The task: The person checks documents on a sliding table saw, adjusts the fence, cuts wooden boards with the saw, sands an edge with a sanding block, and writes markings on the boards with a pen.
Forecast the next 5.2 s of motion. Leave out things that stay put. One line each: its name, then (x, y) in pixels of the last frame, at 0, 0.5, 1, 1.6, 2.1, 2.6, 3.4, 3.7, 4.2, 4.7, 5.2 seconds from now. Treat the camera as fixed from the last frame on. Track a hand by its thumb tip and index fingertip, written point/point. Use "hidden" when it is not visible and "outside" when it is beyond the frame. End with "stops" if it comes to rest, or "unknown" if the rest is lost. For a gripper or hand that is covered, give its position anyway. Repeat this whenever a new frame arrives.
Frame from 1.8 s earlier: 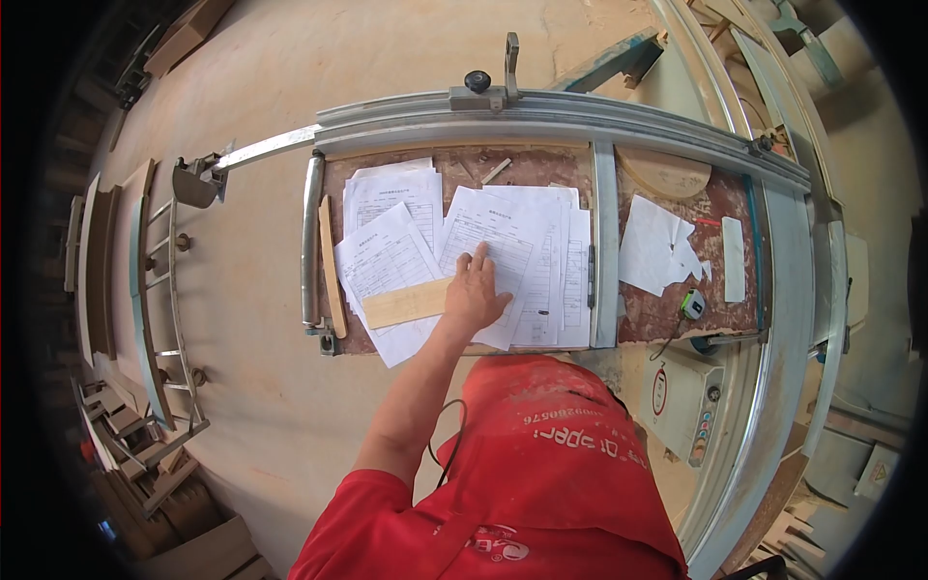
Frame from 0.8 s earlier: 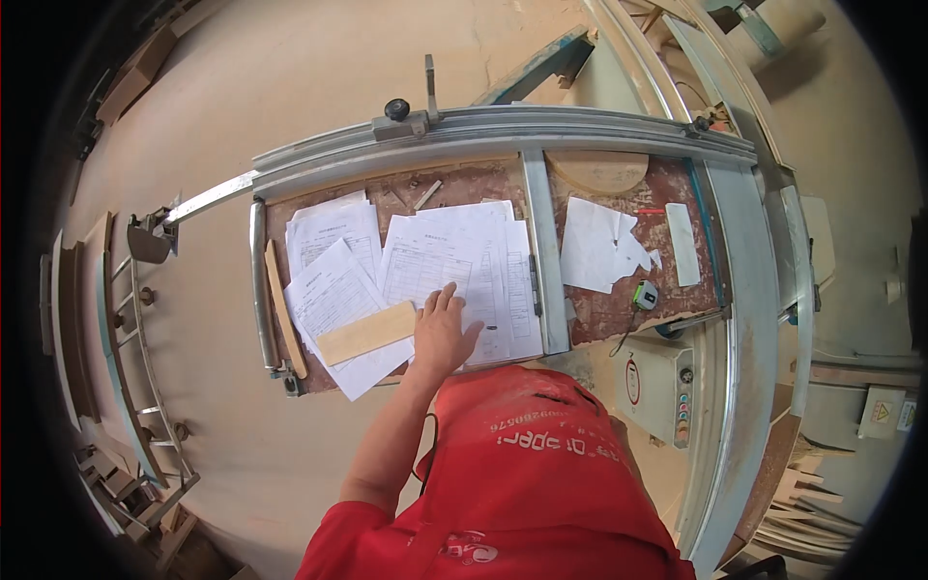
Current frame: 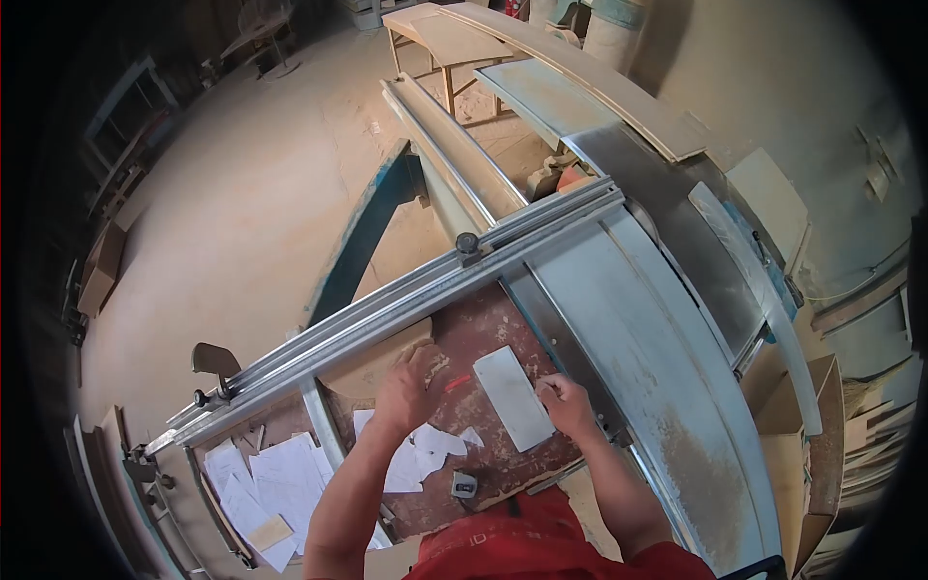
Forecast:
left hand: (445, 375)/(434, 351) (480, 246)/(468, 224) (478, 247)/(461, 230) (478, 250)/(459, 237) (483, 238)/(457, 249) (460, 291)/(452, 292) (488, 275)/(454, 252) stops
right hand: (540, 389)/(540, 386) (545, 326)/(541, 325) (517, 264)/(516, 245) (502, 268)/(507, 236) stops

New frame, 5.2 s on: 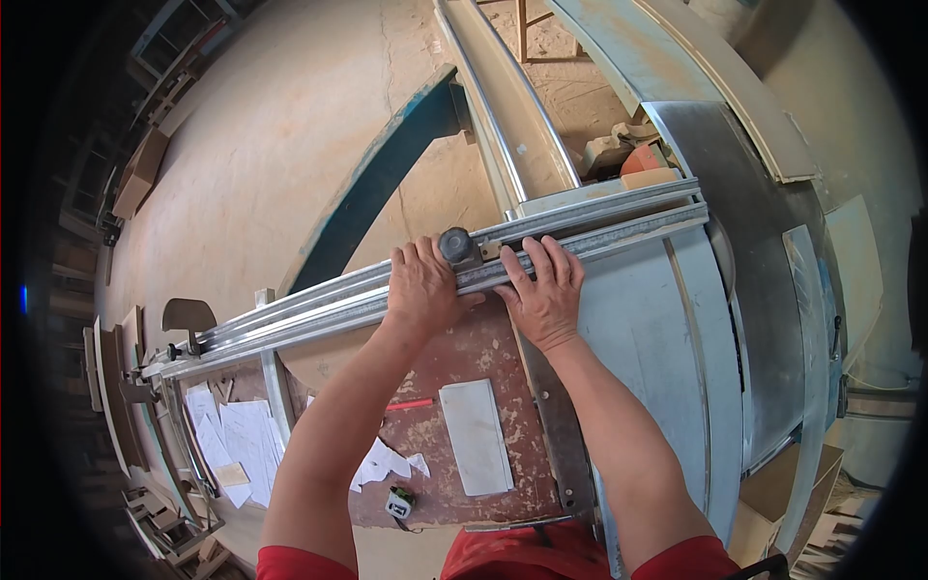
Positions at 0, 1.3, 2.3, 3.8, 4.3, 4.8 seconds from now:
left hand: (480, 296)/(434, 259) (478, 295)/(431, 257) (469, 252)/(430, 237) (481, 255)/(458, 243) (483, 243)/(461, 239) (482, 237)/(461, 229)
right hand: (503, 287)/(507, 253) (503, 288)/(507, 253) (503, 287)/(508, 253) (501, 282)/(504, 252) (502, 287)/(507, 254) (553, 516)/(556, 499)

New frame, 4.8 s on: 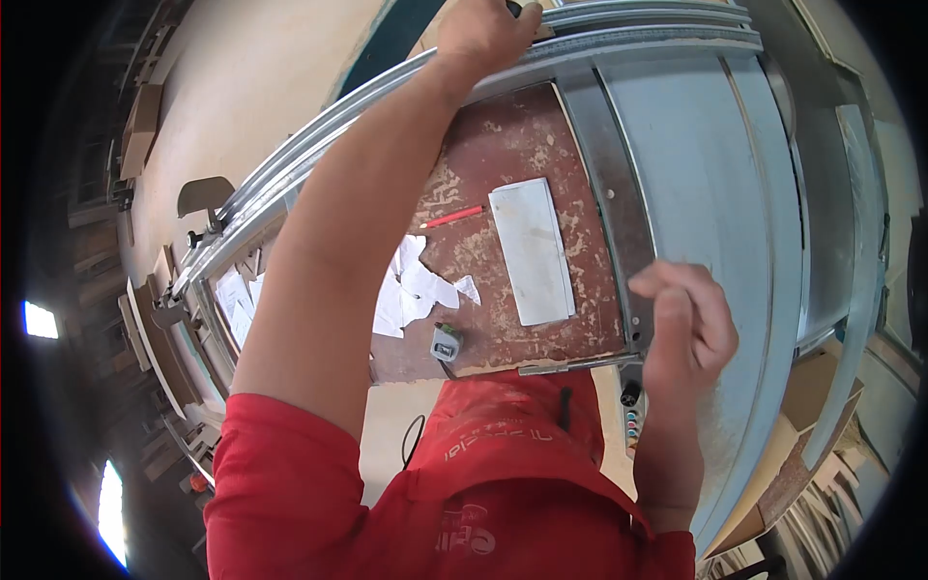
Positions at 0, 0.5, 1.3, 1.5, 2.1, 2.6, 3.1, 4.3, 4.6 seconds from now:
sliding saw table with crosscut fence: (450, 232) (450, 232) (454, 231) (454, 227) (453, 232) (453, 236) (465, 229) (451, 207) (440, 213)
left hand: (532, 4)/(505, 5) (527, 215)/(506, 160) (471, 389)/(418, 357) (472, 383)/(418, 352) (465, 376)/(417, 346) (468, 375)/(420, 343) (471, 360)/(424, 329) (450, 332)/(430, 314) (449, 329)/(426, 320)
right hand: (660, 293)/(662, 268) outside (673, 525)/(676, 529) (673, 520)/(676, 528) (673, 503)/(666, 484) (670, 503)/(645, 489) (679, 483)/(658, 470) (882, 234)/(866, 236) (866, 184)/(852, 192)

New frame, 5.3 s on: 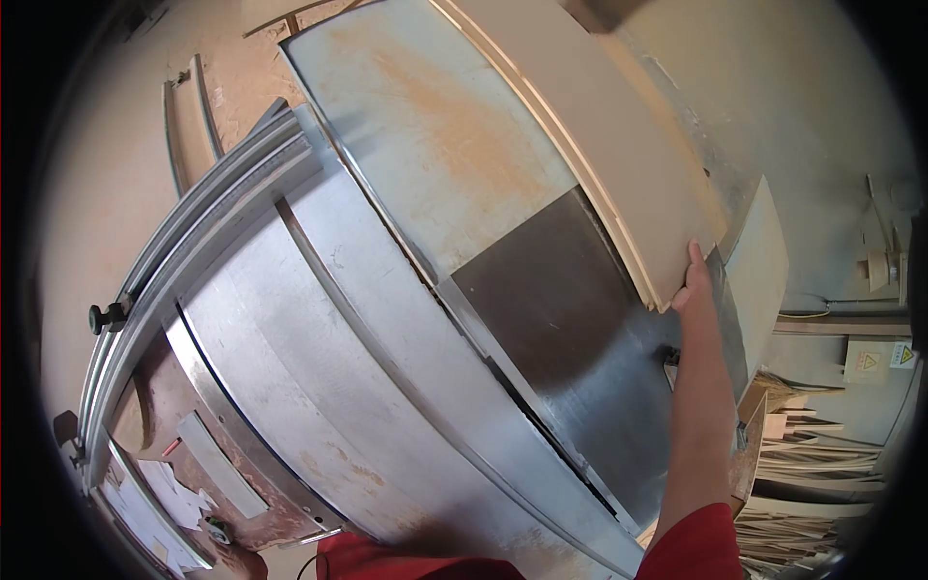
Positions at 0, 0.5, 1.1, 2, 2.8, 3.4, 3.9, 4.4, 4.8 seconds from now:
long MDF boards: (566, 87) (567, 19) (540, 188) (471, 132) (145, 344) hidden hidden outside outside
left hand: (241, 532)/(219, 530) (295, 525)/(289, 539) (513, 222)/(496, 240) (468, 231)/(461, 255) (198, 501)/(219, 488) outside outside outside outside
right hand: (689, 235)/(677, 246) (656, 267)/(642, 270) (609, 305)/(595, 308) (626, 256)/(620, 269) outside/(392, 563) outside outside outside outside

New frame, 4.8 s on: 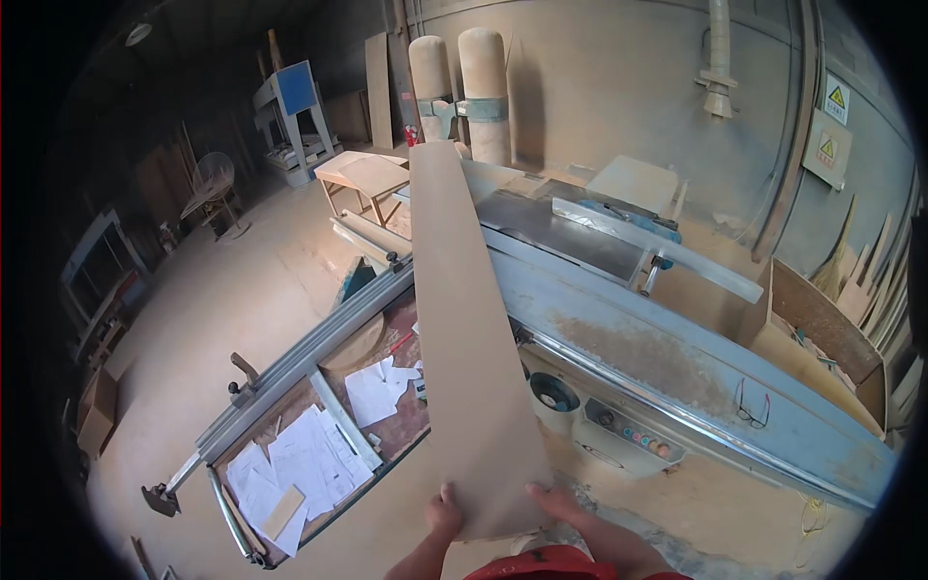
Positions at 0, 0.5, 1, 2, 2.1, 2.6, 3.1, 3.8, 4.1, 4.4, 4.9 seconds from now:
long MDF boards: (464, 312) (460, 321) (518, 331) (556, 370) (562, 365) (564, 373) (595, 465) outside outside outside outside
left hand: (446, 485)/(449, 500) (459, 483)/(463, 495) (553, 519)/(551, 526) (601, 552)/(593, 557) (604, 550)/(595, 555) (605, 553)/(594, 557) outside unknown
right hand: (528, 488)/(543, 495) (540, 479)/(558, 482) (627, 489)/(635, 487) (671, 516)/(673, 512) (672, 515)/(676, 511) (674, 517)/(679, 508) outside/(685, 578) outside outside outside unknown

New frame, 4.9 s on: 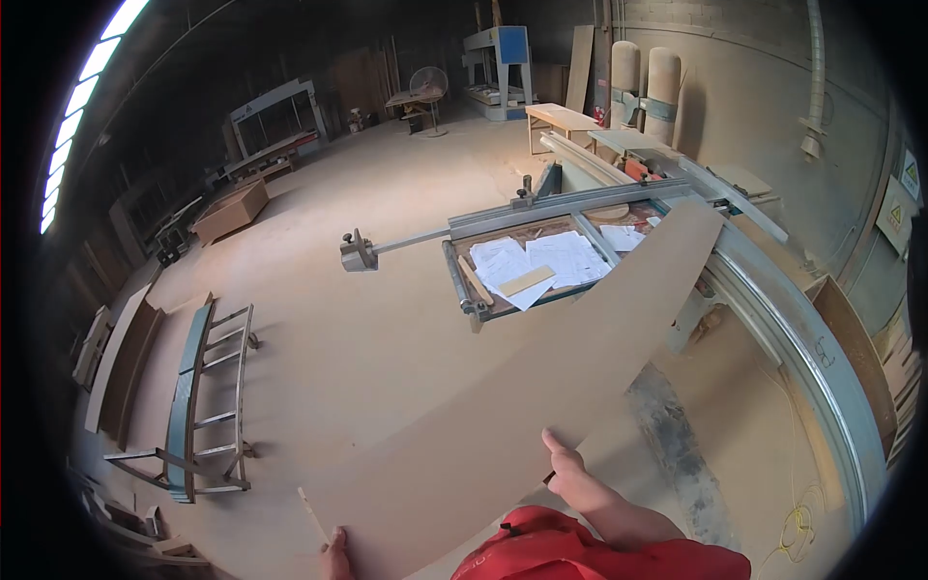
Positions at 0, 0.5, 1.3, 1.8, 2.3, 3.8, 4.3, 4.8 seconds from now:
long MDF boards: (573, 370) (488, 290) (463, 245) (480, 244) (489, 231) (609, 211) (622, 215) (631, 217)
metal flip stop: (358, 254) (358, 254) (358, 254) (363, 234) (364, 237) (389, 227) stops
left hand: (339, 529)/(350, 532) (297, 363)/(304, 377) (356, 285)/(348, 291) (362, 222)/(362, 230) (362, 230)/(362, 237) (608, 233)/(615, 246) (608, 232)/(609, 239) (603, 232)/(602, 238)
right hand: (546, 429)/(544, 439) (473, 323)/(469, 333) (431, 275)/(431, 286) (436, 272)/(435, 283) (439, 264)/(434, 272) (658, 386)/(650, 380) (748, 316)/(735, 319) (756, 293)/(749, 303)

